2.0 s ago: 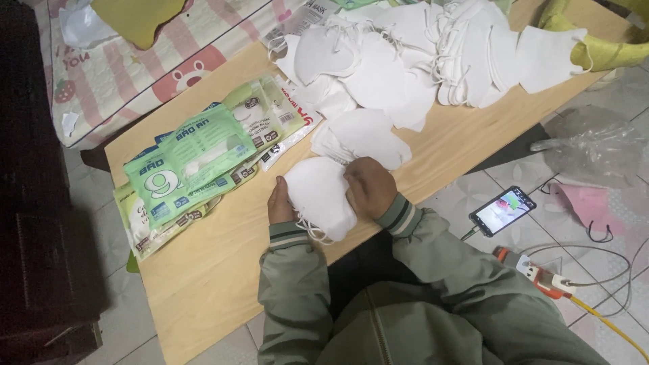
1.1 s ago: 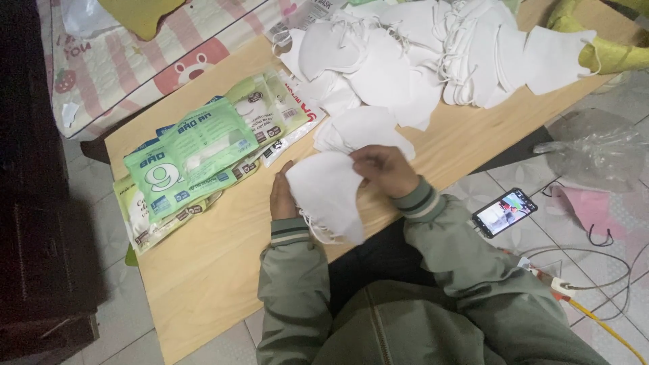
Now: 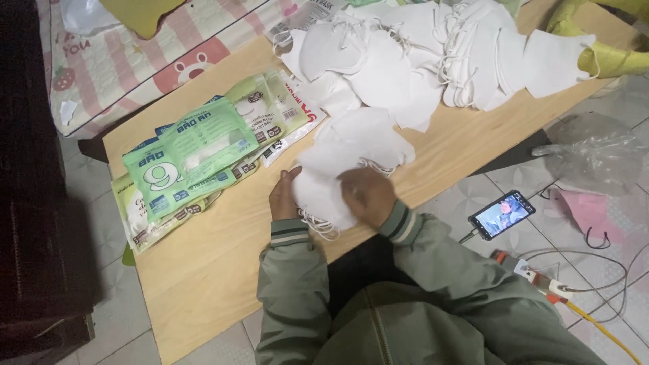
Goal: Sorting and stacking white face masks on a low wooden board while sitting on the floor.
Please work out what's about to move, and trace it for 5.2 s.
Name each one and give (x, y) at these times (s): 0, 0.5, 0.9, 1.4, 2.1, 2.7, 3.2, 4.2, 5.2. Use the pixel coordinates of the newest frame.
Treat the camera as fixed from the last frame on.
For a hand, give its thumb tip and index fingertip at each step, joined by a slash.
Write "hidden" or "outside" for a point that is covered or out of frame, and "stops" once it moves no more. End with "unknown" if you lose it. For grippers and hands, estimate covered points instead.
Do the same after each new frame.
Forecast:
white face mask: hidden hidden hidden (366, 136) (362, 134) (354, 143) (327, 187) hidden hidden
left hand: (284, 172)/(296, 169) (300, 179)/(286, 162) (292, 175)/(296, 169) (297, 179)/(287, 163) (296, 181)/(295, 170) (292, 174)/(294, 169) (297, 179)/(291, 165) stops
right hand: (344, 189)/(343, 183) (364, 162)/(365, 146) (356, 174)/(351, 161) (354, 179)/(348, 165) (379, 157)/(378, 142) (347, 181)/(345, 169) (353, 177)/(354, 157) (355, 171)/(353, 157) (323, 206)/(321, 195)

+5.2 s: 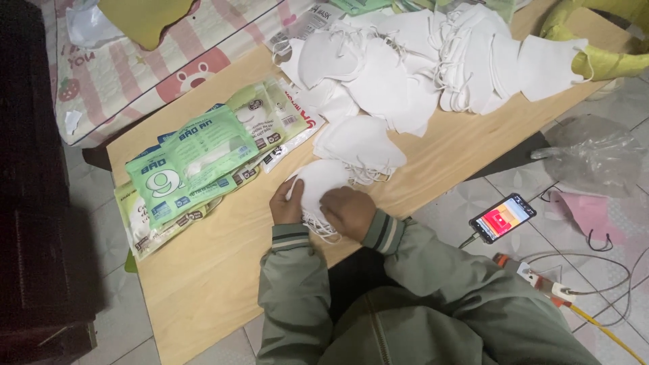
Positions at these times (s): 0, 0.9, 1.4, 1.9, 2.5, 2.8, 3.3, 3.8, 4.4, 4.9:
white face mask: hidden hidden (359, 139) (346, 141) (330, 182) (330, 182) hidden hidden hidden hidden
white face mask: hidden hidden hidden hidden (352, 135) (355, 137) (338, 161) (321, 174) stops
left hand: (298, 181)/(294, 177) (297, 181)/(295, 176) (299, 178)/(296, 171) (301, 181)/(299, 171) (299, 178)/(300, 184) (294, 177)/(295, 186) (303, 165)/(300, 163) (308, 167)/(297, 156) (301, 175)/(269, 157) (301, 178)/(300, 162)
right hand: (324, 211)/(322, 200) (358, 175)/(355, 161) (351, 177)/(346, 167) (368, 152)/(366, 145) (358, 169)/(353, 156) (370, 153)/(367, 148) (391, 146)/(389, 140) (335, 197)/(330, 186) (364, 138)/(369, 121) (360, 136)/(367, 109)

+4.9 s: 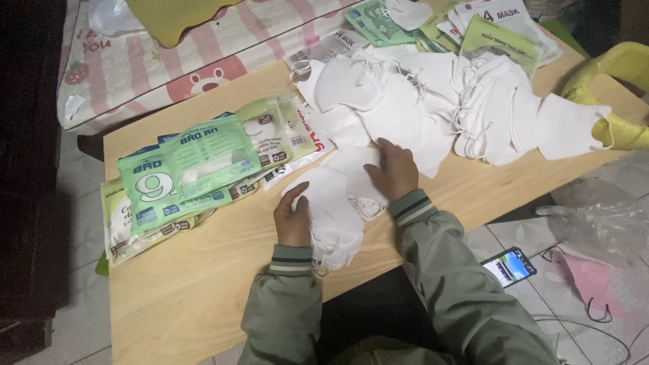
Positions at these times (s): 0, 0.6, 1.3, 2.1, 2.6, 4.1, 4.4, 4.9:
white face mask: (359, 168) (363, 155) (329, 198) (324, 205) hidden hidden hidden hidden
white face mask: hidden hidden hidden (356, 161) (342, 188) (325, 202) stops
white face mask: hidden hidden hidden hidden hidden (357, 175) (358, 175) (381, 150)
left hand: (304, 201)/(306, 185) (297, 196)/(296, 183) (300, 198)/(299, 189) (292, 201)/(292, 185) (295, 192)/(300, 183) (298, 197)/(294, 184) stops
right hand: (369, 168)/(380, 143) (382, 150)/(384, 143) (350, 189)/(346, 178) (370, 158)/(377, 148) (360, 173)/(372, 149) (363, 172)/(373, 148) (370, 171)/(373, 156) (405, 145)/(409, 144)

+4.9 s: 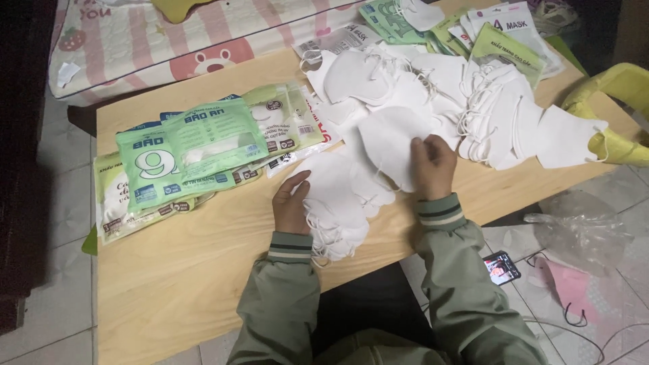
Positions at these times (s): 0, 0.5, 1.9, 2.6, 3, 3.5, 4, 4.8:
white face mask: (392, 145) (333, 188) (331, 196) hidden hidden hidden hidden hidden
white face mask: hidden hidden (371, 155) (338, 187) (338, 187) hidden hidden hidden
white face mask: hidden hidden hidden (390, 157) (399, 142) (340, 192) (339, 192) hidden
white face mask: hidden hidden hidden hidden hidden (390, 155) (390, 160) (342, 194)
left hand: (304, 184)/(301, 173) (311, 183)/(306, 175) (309, 179)/(308, 170) (316, 182)/(295, 160) (317, 184)/(317, 171) (312, 181)/(312, 175) (318, 183)/(305, 160) (312, 180)/(314, 175)
right hand: (417, 142)/(420, 142) (355, 178)/(357, 181) (397, 154)/(399, 152) (405, 154)/(421, 129) (428, 129)/(433, 125) (363, 172)/(364, 167) (408, 150)/(415, 142) (364, 167)/(363, 160)

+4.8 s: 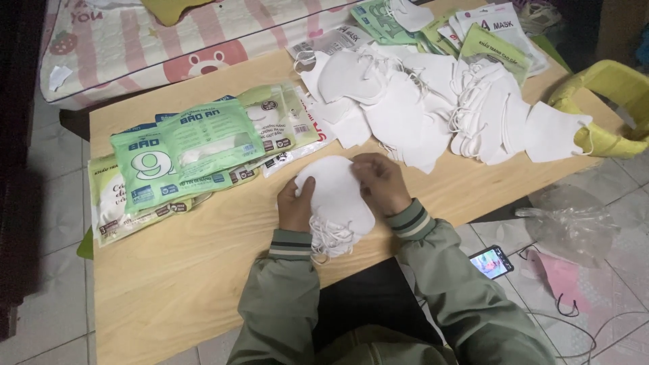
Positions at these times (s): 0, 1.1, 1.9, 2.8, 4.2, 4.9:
white face mask: hidden (375, 152) (370, 158) (371, 150) (315, 201) hidden
white face mask: hidden hidden hidden hidden (352, 166) (323, 191)
left hand: (306, 180)/(308, 175) (299, 175)/(298, 170) (300, 182)/(304, 174) (300, 183)/(303, 174) (291, 180)/(289, 169) (298, 180)/(269, 158)
right hand: (357, 165)/(356, 158) (374, 180)/(374, 160) (397, 155)/(397, 148) (396, 141)/(403, 121) (365, 170)/(373, 175) (380, 178)/(394, 155)

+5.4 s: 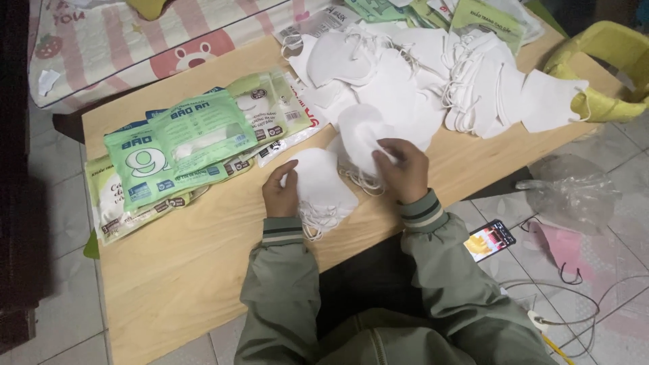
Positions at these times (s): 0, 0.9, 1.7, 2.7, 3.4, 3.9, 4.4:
white face mask: (365, 137) (321, 182) hidden hidden hidden hidden hidden
white face mask: hidden (367, 143) (327, 181) hidden hidden hidden hidden
white face mask: hidden hidden (375, 147) (331, 175) (331, 185) hidden hidden
white face mask: hidden hidden hidden (380, 150) (367, 144) (326, 177) (329, 182)
right hand: (379, 153)/(382, 144) (390, 159)/(402, 141) (370, 176)/(369, 168) (361, 185)/(362, 178) (397, 160)/(401, 157) (361, 188)/(362, 180) (388, 172)/(400, 155)

